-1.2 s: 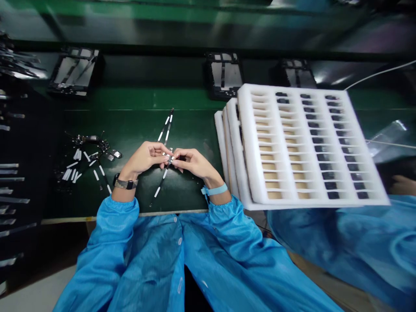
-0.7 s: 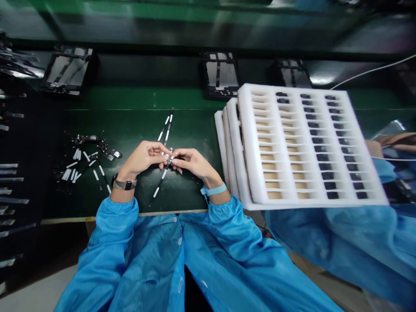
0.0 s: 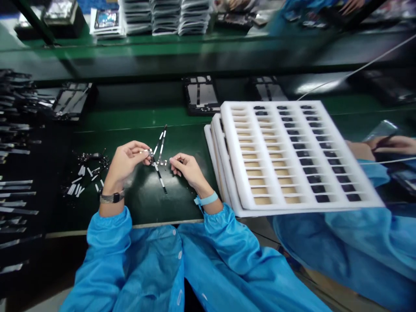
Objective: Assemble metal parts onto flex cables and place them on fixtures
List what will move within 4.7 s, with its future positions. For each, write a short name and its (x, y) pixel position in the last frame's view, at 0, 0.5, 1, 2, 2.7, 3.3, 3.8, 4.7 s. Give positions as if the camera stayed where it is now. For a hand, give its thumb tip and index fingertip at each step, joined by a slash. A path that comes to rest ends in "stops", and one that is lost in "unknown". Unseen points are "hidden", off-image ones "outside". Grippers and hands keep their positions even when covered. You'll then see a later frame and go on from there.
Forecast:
black flex cable with white labels: (158, 172) (193, 68) (185, 97) stops
black flex cable with white labels: (156, 148) (156, 148) (156, 148) (156, 148) (160, 151) (148, 157) (162, 181) (163, 180)
left hand: (152, 153)/(149, 149) (195, 67)/(198, 64) (188, 104)/(188, 104) (153, 165)/(150, 157) (153, 165)/(151, 162) (141, 152)/(136, 143) (165, 165)/(165, 163) (165, 165)/(165, 164)
right hand: (169, 158)/(173, 164) (181, 150)/(181, 148) (179, 149)/(178, 149) (174, 154)/(176, 156) (173, 155)/(173, 159) (173, 159)/(174, 162) (164, 168)/(167, 172) (167, 168)/(168, 173)

